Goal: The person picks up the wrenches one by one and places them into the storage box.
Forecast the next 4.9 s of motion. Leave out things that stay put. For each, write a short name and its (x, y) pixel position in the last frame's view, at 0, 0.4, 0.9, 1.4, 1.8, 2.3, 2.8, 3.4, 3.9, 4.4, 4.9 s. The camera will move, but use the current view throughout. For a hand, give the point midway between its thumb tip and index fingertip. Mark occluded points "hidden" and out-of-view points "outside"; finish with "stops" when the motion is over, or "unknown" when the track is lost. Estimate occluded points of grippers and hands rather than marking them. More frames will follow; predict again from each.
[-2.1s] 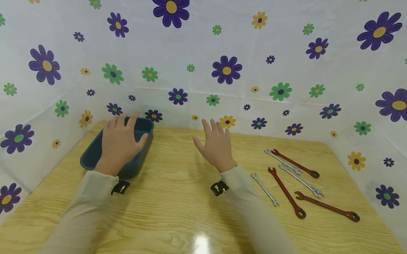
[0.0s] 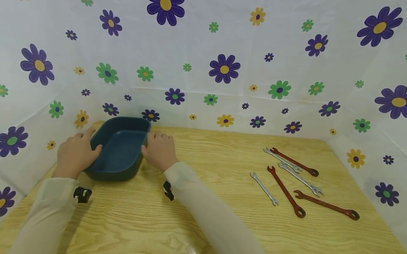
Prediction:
dark blue storage box: (117, 149) (117, 149) (117, 149) (117, 148) (117, 148) (117, 148) (117, 148) (117, 148) (120, 146) (133, 143) (150, 142)
left hand: (98, 138) (97, 140) (92, 143) (91, 146) (90, 146) (89, 149) (90, 150) (89, 149) (91, 148) (103, 146) (118, 146)
right hand: (144, 141) (141, 145) (138, 147) (138, 148) (138, 148) (138, 146) (139, 152) (139, 152) (143, 150) (158, 147) (176, 147)

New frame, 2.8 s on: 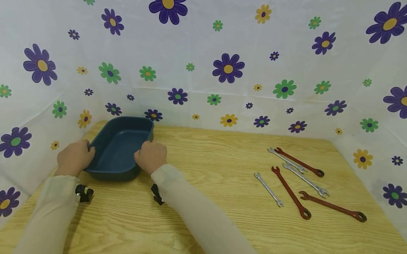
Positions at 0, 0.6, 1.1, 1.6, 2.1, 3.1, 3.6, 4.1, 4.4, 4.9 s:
dark blue storage box: (120, 149) (120, 149) (123, 147) (136, 144) (153, 143) (186, 153) (193, 158) (196, 162) (196, 163) (195, 165)
left hand: (93, 151) (92, 150) (94, 149) (106, 147) (121, 147) (152, 156) (159, 160) (163, 163) stops
right hand: (142, 153) (142, 153) (146, 151) (161, 147) (179, 148) (210, 158) (216, 162) (219, 165) (218, 166) (217, 168)

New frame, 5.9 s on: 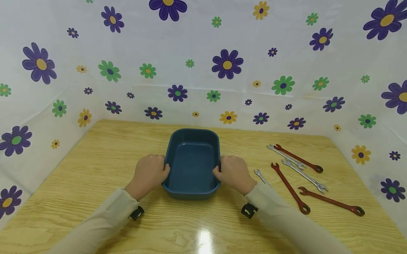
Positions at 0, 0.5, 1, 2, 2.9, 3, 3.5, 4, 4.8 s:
left hand: (161, 165) (160, 164) (163, 149) (166, 144) (167, 139) stops
right hand: (214, 167) (214, 167) (213, 167) (213, 166) (215, 159) (216, 158) (223, 155) (242, 157) (288, 163)

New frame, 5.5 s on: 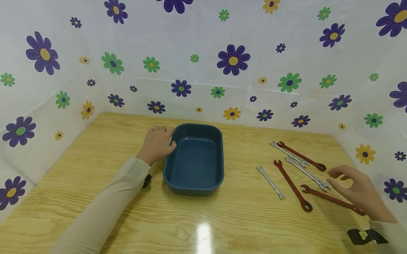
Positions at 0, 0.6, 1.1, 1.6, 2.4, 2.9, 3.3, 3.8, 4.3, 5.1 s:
right hand: (313, 175) (320, 182) (320, 188) (319, 192) (321, 196) (322, 198) (323, 198) stops

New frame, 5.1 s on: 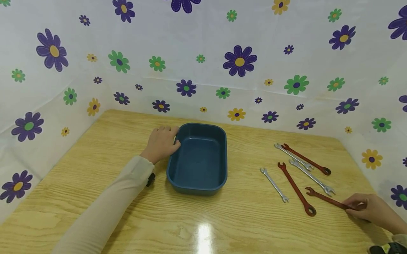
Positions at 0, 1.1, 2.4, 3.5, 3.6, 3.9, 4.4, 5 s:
red combination wrench: (338, 204) (337, 204) (337, 204) (343, 200) (343, 200) (343, 187) (322, 160) (278, 142)
right hand: (329, 203) (327, 203) (324, 202) (328, 199) (329, 198) (324, 185) (308, 161) (267, 145)

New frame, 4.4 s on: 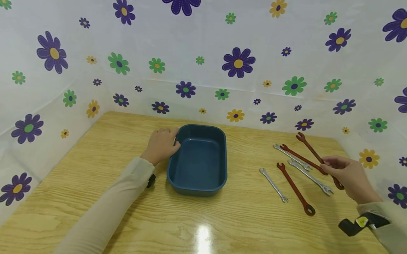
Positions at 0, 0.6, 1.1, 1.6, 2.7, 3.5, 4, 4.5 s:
red combination wrench: (320, 159) (277, 142) (248, 137) (231, 137) (203, 144) (196, 150) (191, 154) (187, 155)
right hand: (306, 160) (266, 145) (240, 140) (223, 139) (196, 146) (189, 150) (184, 153) (181, 153)

